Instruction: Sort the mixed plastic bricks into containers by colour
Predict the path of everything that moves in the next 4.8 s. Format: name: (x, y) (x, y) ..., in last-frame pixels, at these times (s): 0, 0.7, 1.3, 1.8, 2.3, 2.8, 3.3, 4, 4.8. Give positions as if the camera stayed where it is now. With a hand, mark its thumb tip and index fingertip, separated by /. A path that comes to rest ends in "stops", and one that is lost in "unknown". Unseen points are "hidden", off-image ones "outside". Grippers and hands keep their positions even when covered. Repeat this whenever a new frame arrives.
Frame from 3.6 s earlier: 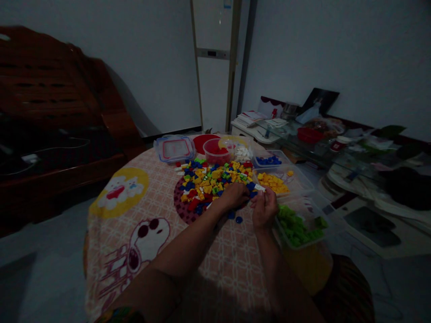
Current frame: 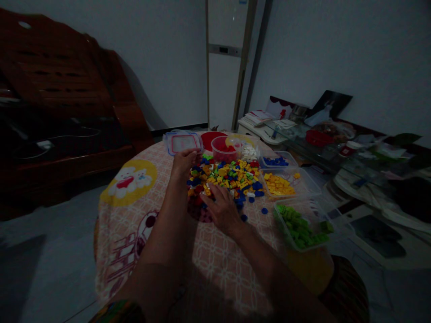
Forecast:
left hand: (198, 152)/(199, 151) (215, 160)/(212, 161) (235, 185)/(239, 182) (228, 159)/(222, 160) (223, 154)/(222, 148) (229, 184)/(231, 185) (226, 189)/(230, 189) (230, 164)/(228, 164) (234, 184)/(234, 185)
right hand: (209, 207)/(200, 196) (231, 185)/(228, 178) (246, 183)/(242, 178) (249, 181)/(243, 180) (248, 182)/(242, 180) (234, 188)/(233, 182) (242, 185)/(240, 181) stops

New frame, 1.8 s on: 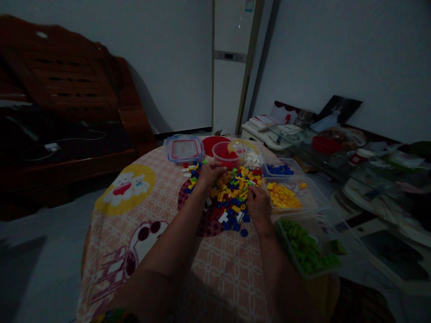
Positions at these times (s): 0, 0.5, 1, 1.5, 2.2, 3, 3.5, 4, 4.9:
red brick: hidden hidden hidden hidden hidden hidden (238, 184) (226, 165) hidden
left hand: (229, 168)/(223, 168) (224, 161)/(223, 154) (229, 194)/(232, 195) (226, 199)/(230, 199) (231, 172)/(230, 171) (235, 194)/(235, 194) (236, 191)/(238, 190) (231, 168)/(226, 168) (218, 159)/(217, 155)
right hand: (251, 191)/(244, 189) (250, 192)/(244, 189) (235, 198)/(234, 191) (244, 194)/(241, 190) (243, 195)/(241, 190) (245, 193)/(243, 190) (245, 194)/(243, 190) (244, 194)/(242, 190) (242, 195)/(239, 189)

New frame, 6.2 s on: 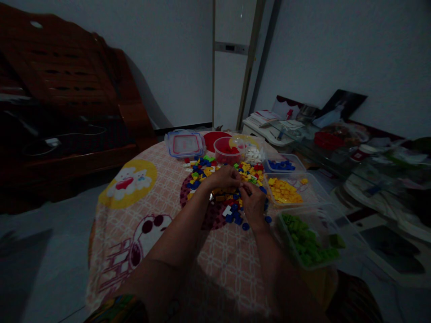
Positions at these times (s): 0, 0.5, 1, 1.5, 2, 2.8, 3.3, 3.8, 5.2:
left hand: (241, 187)/(238, 186) (224, 162)/(223, 162) (218, 156)/(216, 157) (224, 153)/(221, 148) (234, 172)/(238, 170) (235, 169)/(236, 172) (223, 151)/(226, 143) (195, 159)/(197, 157) (233, 166)/(233, 165)
right hand: (241, 187)/(239, 185) (245, 186)/(241, 182) (243, 187)/(238, 184) (239, 189)/(235, 186) (241, 189)/(236, 186) (239, 190)/(233, 187) (238, 189)/(233, 187) (200, 205)/(195, 195) (242, 184)/(239, 180)

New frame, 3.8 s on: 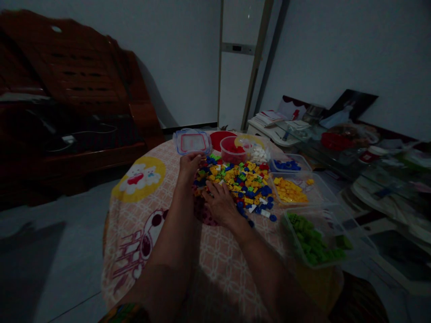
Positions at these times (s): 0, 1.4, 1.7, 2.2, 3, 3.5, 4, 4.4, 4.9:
yellow brick: hidden hidden hidden hidden hidden hidden hidden (241, 187) (249, 181)
left hand: (202, 157)/(204, 155) (239, 164)/(239, 163) (234, 151)/(230, 143) (191, 172)/(188, 167) (207, 171)/(206, 167) (206, 171)/(205, 167) (207, 171)/(205, 166) (206, 172)/(206, 167) (251, 185)/(250, 180)
right hand: (206, 202)/(202, 192) (248, 183)/(245, 178) (249, 183)/(245, 179) (272, 184)/(265, 177) (265, 187)/(259, 180) (275, 185)/(269, 178) (237, 193)/(236, 191) (244, 189)/(240, 186) (253, 184)/(250, 181)

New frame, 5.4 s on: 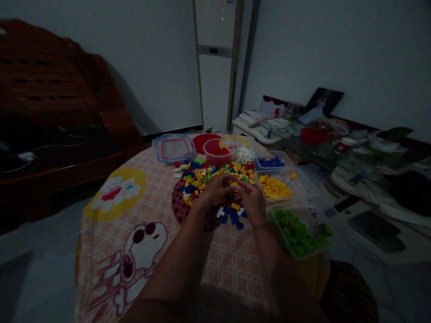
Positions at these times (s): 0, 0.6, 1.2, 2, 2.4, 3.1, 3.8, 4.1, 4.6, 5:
yellow brick: (234, 184) (241, 187) (262, 179) hidden hidden hidden hidden hidden hidden hidden
yellow brick: hidden hidden hidden hidden hidden hidden (244, 191) (262, 179) hidden hidden
right hand: (237, 185)/(235, 182) (241, 184)/(239, 182) (259, 182)/(262, 172) (266, 181)/(271, 173) (235, 195)/(234, 199) (239, 199)/(235, 201) (242, 194)/(240, 192) (265, 182)/(267, 174) (248, 196)/(245, 199) (244, 196)/(244, 200)

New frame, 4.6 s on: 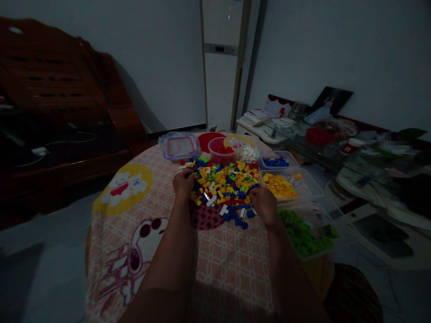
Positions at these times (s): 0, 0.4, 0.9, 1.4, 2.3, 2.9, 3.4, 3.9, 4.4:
right hand: (252, 195)/(249, 198) (248, 195)/(248, 198) (267, 183)/(265, 181) (251, 191)/(248, 188) (240, 196)/(237, 195) (242, 194)/(239, 195) (252, 197)/(249, 200) (251, 190)/(249, 189) (253, 187)/(249, 181)

